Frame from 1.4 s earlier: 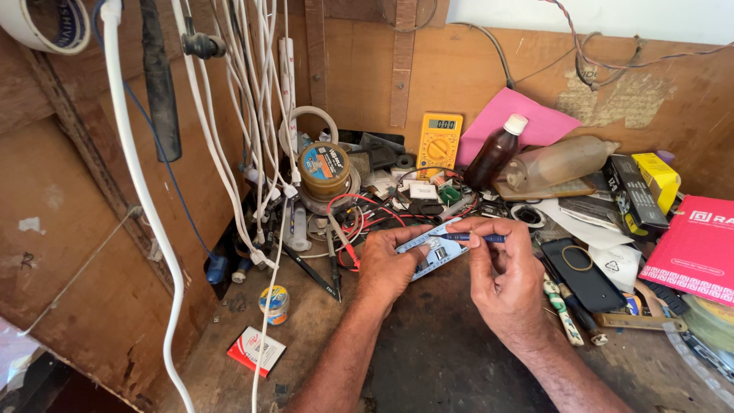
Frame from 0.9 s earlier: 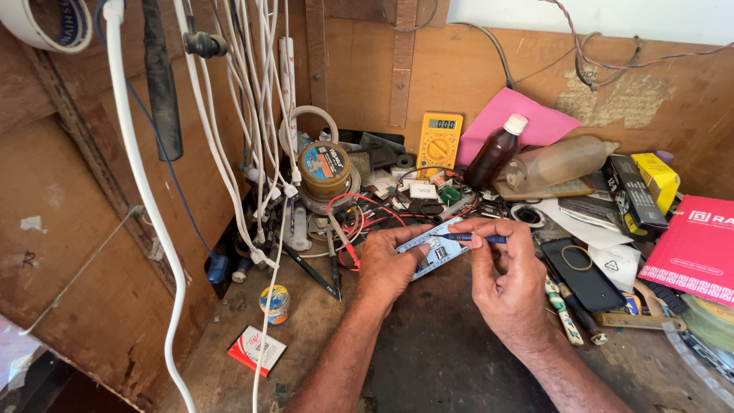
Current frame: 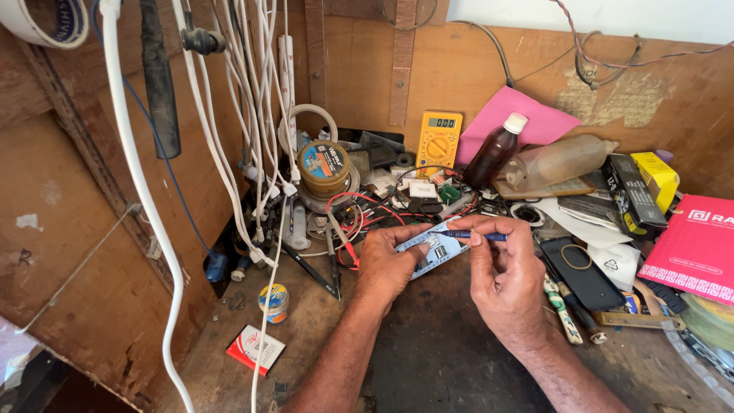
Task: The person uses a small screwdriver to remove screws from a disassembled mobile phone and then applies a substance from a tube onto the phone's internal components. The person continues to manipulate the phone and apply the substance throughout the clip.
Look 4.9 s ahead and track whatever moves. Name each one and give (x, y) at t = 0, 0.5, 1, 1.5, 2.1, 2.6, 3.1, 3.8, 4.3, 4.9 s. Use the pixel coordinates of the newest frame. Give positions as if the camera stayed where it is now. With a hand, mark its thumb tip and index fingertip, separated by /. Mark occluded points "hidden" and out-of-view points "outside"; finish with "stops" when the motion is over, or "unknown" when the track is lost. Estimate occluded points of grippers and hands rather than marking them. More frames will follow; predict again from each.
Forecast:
light blue mobile phone: (435, 248) (434, 247) (435, 247) (434, 249) (434, 249) (435, 249) (433, 240) (420, 234) stops
small blue screwdriver: (469, 235) (469, 237) (470, 237) (469, 238) (470, 238) (470, 237) (517, 226) (509, 227) (491, 237) (472, 244)
left hand: (429, 246)/(431, 228) (428, 246)/(430, 228) (429, 246)/(431, 228) (429, 246)/(431, 228) (429, 247)/(432, 228) (427, 248)/(431, 228) (410, 251)/(432, 227) (412, 236)/(412, 221) stops
right hand: (473, 235)/(481, 229) (474, 238)/(482, 230) (475, 238)/(484, 231) (474, 240)/(482, 231) (475, 238)/(483, 232) (474, 238)/(484, 231) (521, 223)/(534, 218) (515, 223)/(535, 210) (493, 233)/(508, 220) (473, 245)/(484, 231)

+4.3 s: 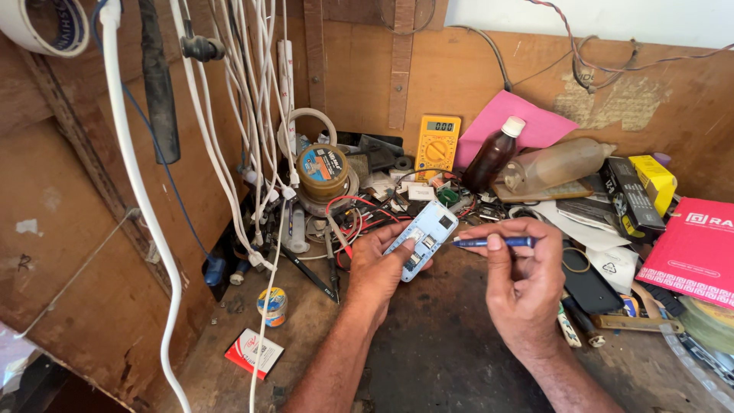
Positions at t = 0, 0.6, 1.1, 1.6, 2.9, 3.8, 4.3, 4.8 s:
small blue screwdriver: (490, 242) (471, 250) (455, 254) (463, 252) (460, 248) (458, 245) (462, 244) (464, 244)
right hand: (492, 238)/(506, 225) (472, 250)/(483, 236) (453, 253)/(467, 243) (458, 249)/(472, 242) (451, 250)/(468, 241) (449, 250)/(463, 242) (448, 248)/(463, 237) (448, 245)/(464, 234)

